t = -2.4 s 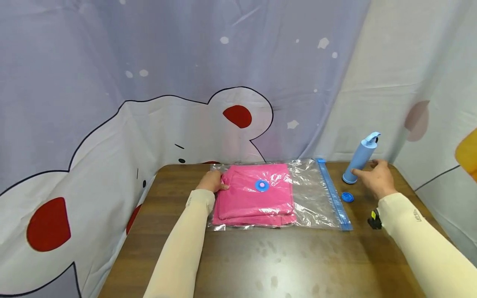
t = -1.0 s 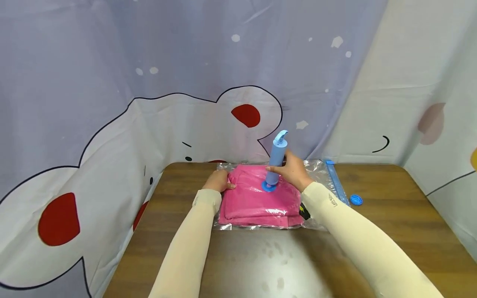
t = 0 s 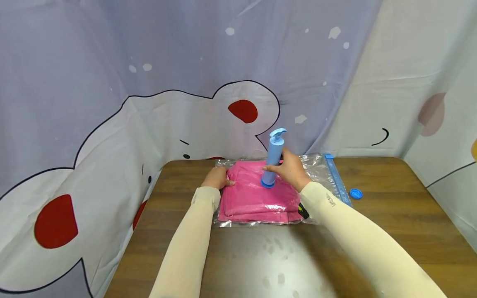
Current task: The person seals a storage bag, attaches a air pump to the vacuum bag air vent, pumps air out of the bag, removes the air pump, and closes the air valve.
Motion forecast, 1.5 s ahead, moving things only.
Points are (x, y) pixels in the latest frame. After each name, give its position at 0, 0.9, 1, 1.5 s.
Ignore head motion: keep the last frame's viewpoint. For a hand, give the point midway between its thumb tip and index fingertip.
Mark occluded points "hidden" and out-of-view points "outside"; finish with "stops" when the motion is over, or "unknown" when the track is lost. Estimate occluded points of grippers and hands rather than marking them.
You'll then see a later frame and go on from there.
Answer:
left hand: (230, 178) (265, 172) (268, 172) unknown

